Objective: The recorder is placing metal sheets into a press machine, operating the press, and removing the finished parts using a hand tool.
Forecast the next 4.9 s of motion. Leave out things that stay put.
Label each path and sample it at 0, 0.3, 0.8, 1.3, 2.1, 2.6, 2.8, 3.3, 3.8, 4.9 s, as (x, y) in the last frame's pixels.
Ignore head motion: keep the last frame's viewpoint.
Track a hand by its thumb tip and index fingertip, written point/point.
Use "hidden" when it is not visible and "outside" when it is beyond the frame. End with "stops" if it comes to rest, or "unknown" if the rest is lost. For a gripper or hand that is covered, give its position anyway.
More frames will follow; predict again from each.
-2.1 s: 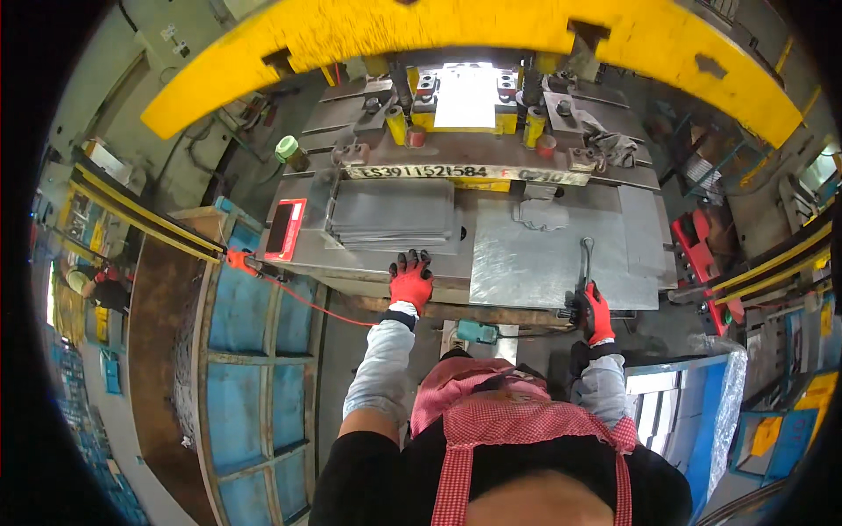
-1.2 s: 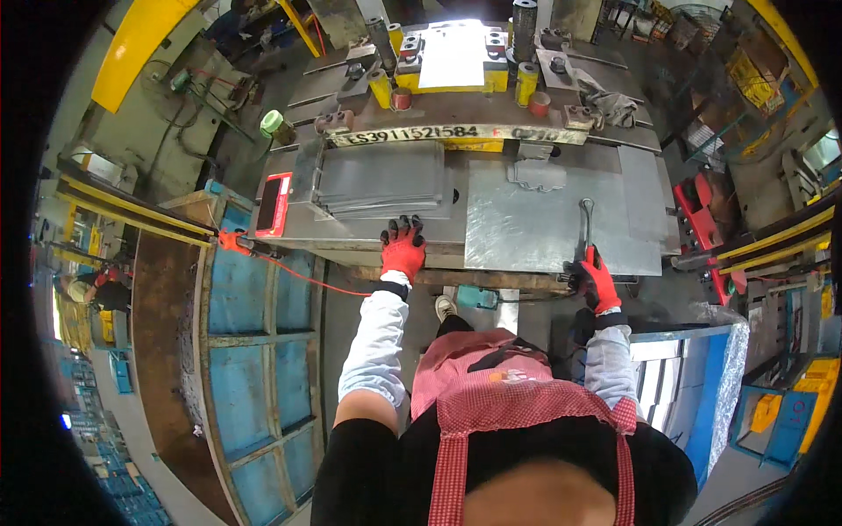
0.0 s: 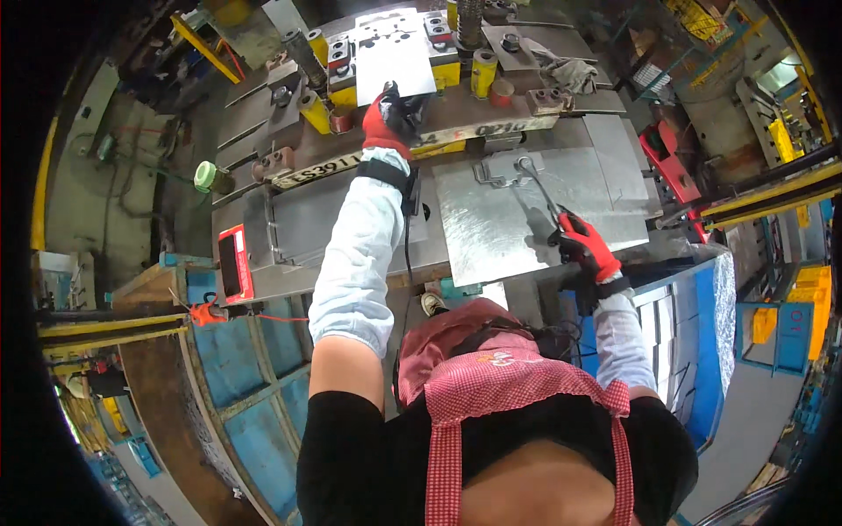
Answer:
metal pickup tool with red handle: (547, 196) (562, 179) (473, 233) (430, 62) (418, 65) (438, 62) (502, 96) (578, 220) stops
rectangular metal sheet: (393, 57) (355, 110) (429, 243) (404, 78) (402, 80) (403, 74) (405, 74) (402, 72) (401, 70) (402, 96)
left hand: (386, 86)/(400, 81) (303, 154)/(297, 166) (369, 178)/(385, 167) (389, 123)/(423, 120) (383, 113)/(415, 112) (385, 113)/(422, 114) (389, 114)/(423, 112) (383, 112)/(414, 109) (379, 112)/(408, 105) (381, 107)/(407, 97)
right hand: (563, 233)/(556, 217) (569, 233)/(571, 196) (532, 285)/(505, 236) (456, 90)/(447, 90) (446, 78)/(434, 81) (460, 83)/(453, 84) (529, 140)/(520, 133) (578, 242)/(575, 248) (579, 239)/(575, 242) (577, 244)/(570, 237)

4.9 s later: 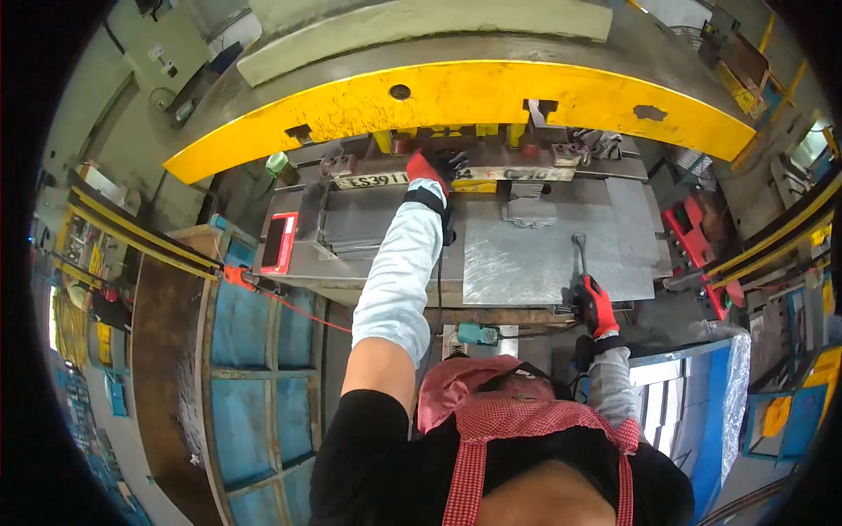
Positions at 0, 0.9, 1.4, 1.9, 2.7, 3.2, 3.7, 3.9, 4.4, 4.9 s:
metal pickup tool with red handle: (583, 262) (527, 150) (508, 121) (486, 155) (457, 202) (435, 186) (508, 199) (502, 182) (494, 169) (573, 219)
rectangular metal sheet: (447, 135) (450, 115) (438, 127) (401, 246) hidden hidden hidden hidden hidden hidden
rectangular metal sheet: (372, 214) (372, 214) (372, 214) (372, 214) (372, 214) (367, 208) (422, 136) (446, 112) (436, 108) (446, 117)
small stamped metal part: hidden hidden (467, 93) (532, 212) stops
left hand: (429, 140)/(451, 137) (433, 147)/(457, 149) (421, 167)/(431, 157) (367, 313)/(367, 303) (374, 275)/(387, 269) (375, 226)/(390, 215) (410, 157)/(421, 151) (431, 126)/(443, 126) (434, 150)/(454, 148) (431, 146)/(450, 144)
right hand: (580, 286)/(575, 281) (538, 201)/(545, 175) (528, 167)/(526, 152) (579, 255)/(575, 247) (486, 240)/(482, 219) (463, 220)/(463, 202) (526, 254)/(520, 235) (516, 227)/(511, 218) (510, 210)/(505, 200) (575, 258)/(572, 247)

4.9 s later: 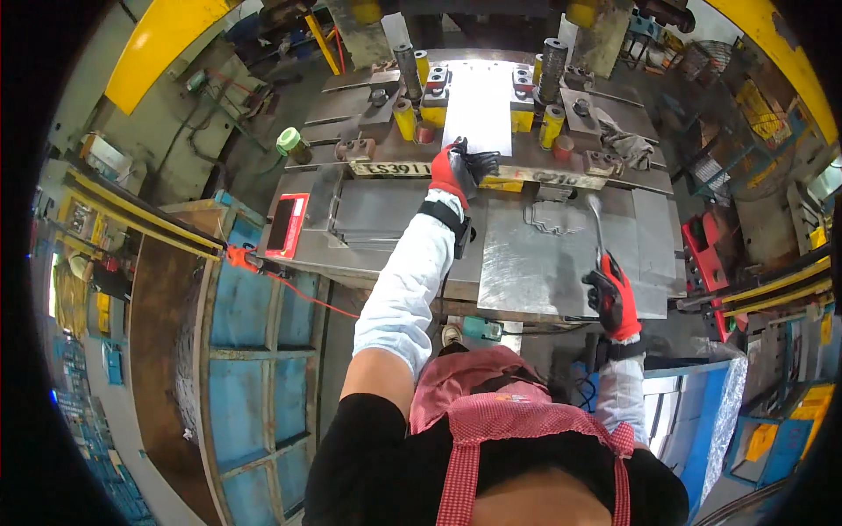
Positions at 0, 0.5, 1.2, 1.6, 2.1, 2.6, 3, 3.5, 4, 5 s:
metal pickup tool with red handle: (600, 233) (616, 278) (616, 276) (616, 277) (614, 276) (616, 232) (502, 93) (582, 249) (584, 250) (616, 263)
rectangular metal sheet: (478, 109) (482, 111) (479, 110) (477, 131) (482, 108) (479, 110) (485, 110) (482, 114) (483, 97) (480, 91)
small stamped metal part: hidden hidden hidden hidden hidden hidden (486, 77) (555, 219) stops
left hand: (458, 138)/(477, 138) (457, 136)/(469, 134) (459, 138)/(471, 132) (454, 139)/(470, 135) (457, 134)/(475, 134) (460, 139)/(473, 136) (466, 139)/(482, 142) (460, 145)/(480, 149) (464, 119)/(482, 120) (428, 264)/(419, 251)
right hand: (598, 274)/(596, 261) (612, 301)/(608, 298) (611, 301)/(610, 293) (610, 301)/(608, 296) (607, 305)/(606, 297) (599, 280)/(614, 254) (502, 104)/(501, 103) (588, 283)/(589, 269) (581, 290)/(587, 272) (605, 291)/(605, 282)

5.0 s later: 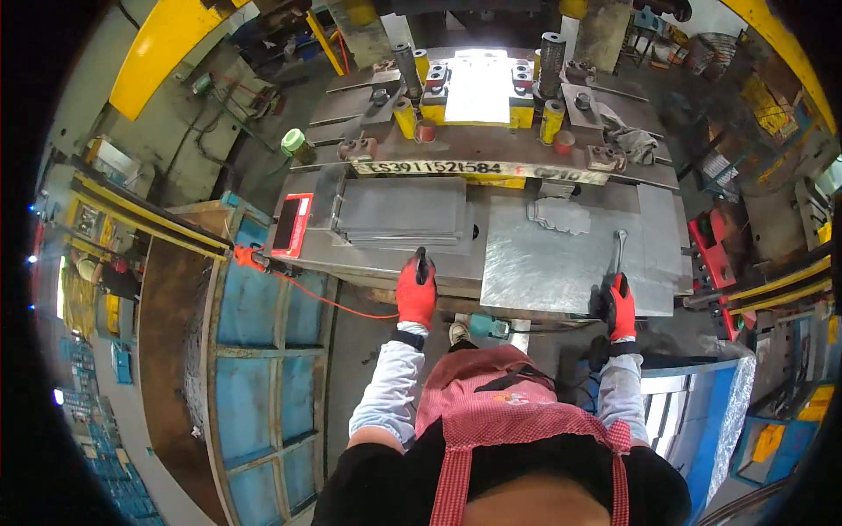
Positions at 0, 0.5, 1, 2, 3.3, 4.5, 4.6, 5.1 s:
metal pickup tool with red handle: (620, 259) (618, 258) (619, 258) (619, 260) (601, 216) (533, 182) (530, 164) (502, 105)
rectangular metal sheet: (479, 88) (479, 88) (479, 88) (479, 88) (480, 92) (493, 185) (495, 173) (479, 108)
left hand: (429, 263)/(421, 249) (427, 282)/(420, 262) (426, 281)/(421, 261) (427, 280)/(421, 260) (470, 127)/(484, 124) (404, 119)/(418, 113) (392, 117)/(406, 112) (458, 145)/(485, 144)
right hand: (609, 287)/(610, 279) (609, 283)/(611, 281) (610, 283)/(608, 276) (610, 282)/(614, 282) (598, 262)/(605, 234) (553, 247)/(549, 208) (552, 227)/(550, 190) (523, 126)/(515, 122)

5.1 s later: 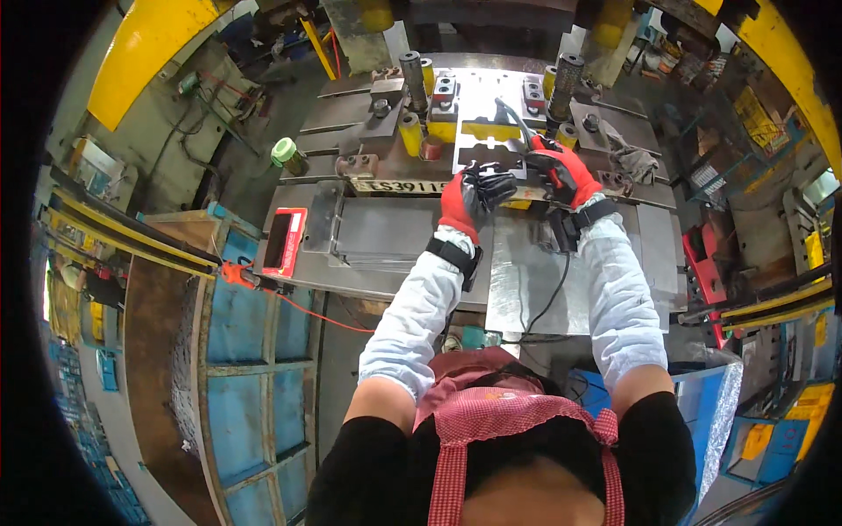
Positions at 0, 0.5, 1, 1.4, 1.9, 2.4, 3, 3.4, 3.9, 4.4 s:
metal pickup tool with red handle: (520, 125) (625, 281) (620, 289) (619, 286) (619, 288) (619, 288) (622, 209) (528, 95) (592, 257) hidden
rectangular metal sheet: (491, 125) (490, 122) (483, 118) (482, 115) (481, 122) (479, 116) (492, 120) (497, 122) (478, 142) (269, 365)
small stamped metal part: hidden hidden hidden hidden hidden hidden hidden (501, 80) (573, 229) hidden
left hand: (471, 166)/(500, 166) (474, 159)/(493, 161) (463, 158)/(476, 159) (463, 155)/(479, 155) (465, 157)/(483, 159) (461, 154)/(477, 155) (473, 160)/(496, 163) (483, 163)/(508, 168) (459, 206)/(475, 201) (265, 429)/(271, 419)
right hand: (540, 149)/(531, 144) (617, 307)/(623, 294) (609, 314)/(617, 297) (607, 312)/(616, 294) (607, 312)/(614, 295) (608, 311)/(612, 303) (609, 254)/(615, 232) (533, 114)/(527, 116) (597, 294)/(595, 279) (610, 280)/(612, 267)

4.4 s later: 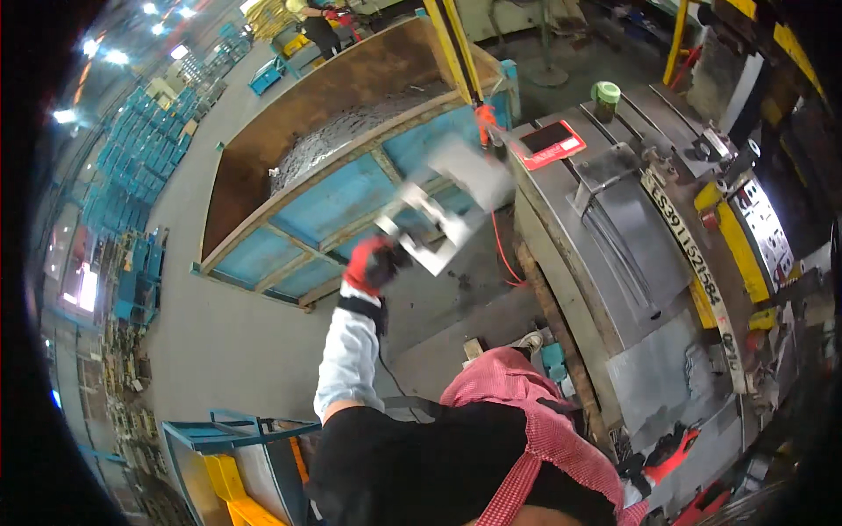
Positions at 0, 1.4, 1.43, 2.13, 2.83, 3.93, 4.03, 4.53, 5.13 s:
metal pickup tool with red handle: hidden (702, 362) (708, 360) (741, 320) (673, 441) (674, 444) (675, 441) (670, 442) (774, 258)
rectangular metal sheet: (638, 241) (725, 262) (733, 264) (750, 243) (744, 240) (727, 251) (726, 247) (747, 240) (746, 248)
left hand: (383, 236)/(395, 236) (703, 242)/(708, 247) (711, 240)/(716, 246) (718, 248)/(725, 265) (718, 242)/(724, 248) (715, 237)/(724, 246) (713, 236)/(723, 248) (720, 239)/(727, 252) (724, 250)/(726, 271)
right hand: (683, 428)/(691, 423) (663, 416)/(681, 389) (671, 409)/(685, 385) (720, 359)/(722, 346) (649, 453)/(651, 448) (653, 455)/(648, 455) (656, 455)/(650, 453) (653, 453)/(651, 447) (771, 268)/(768, 265)

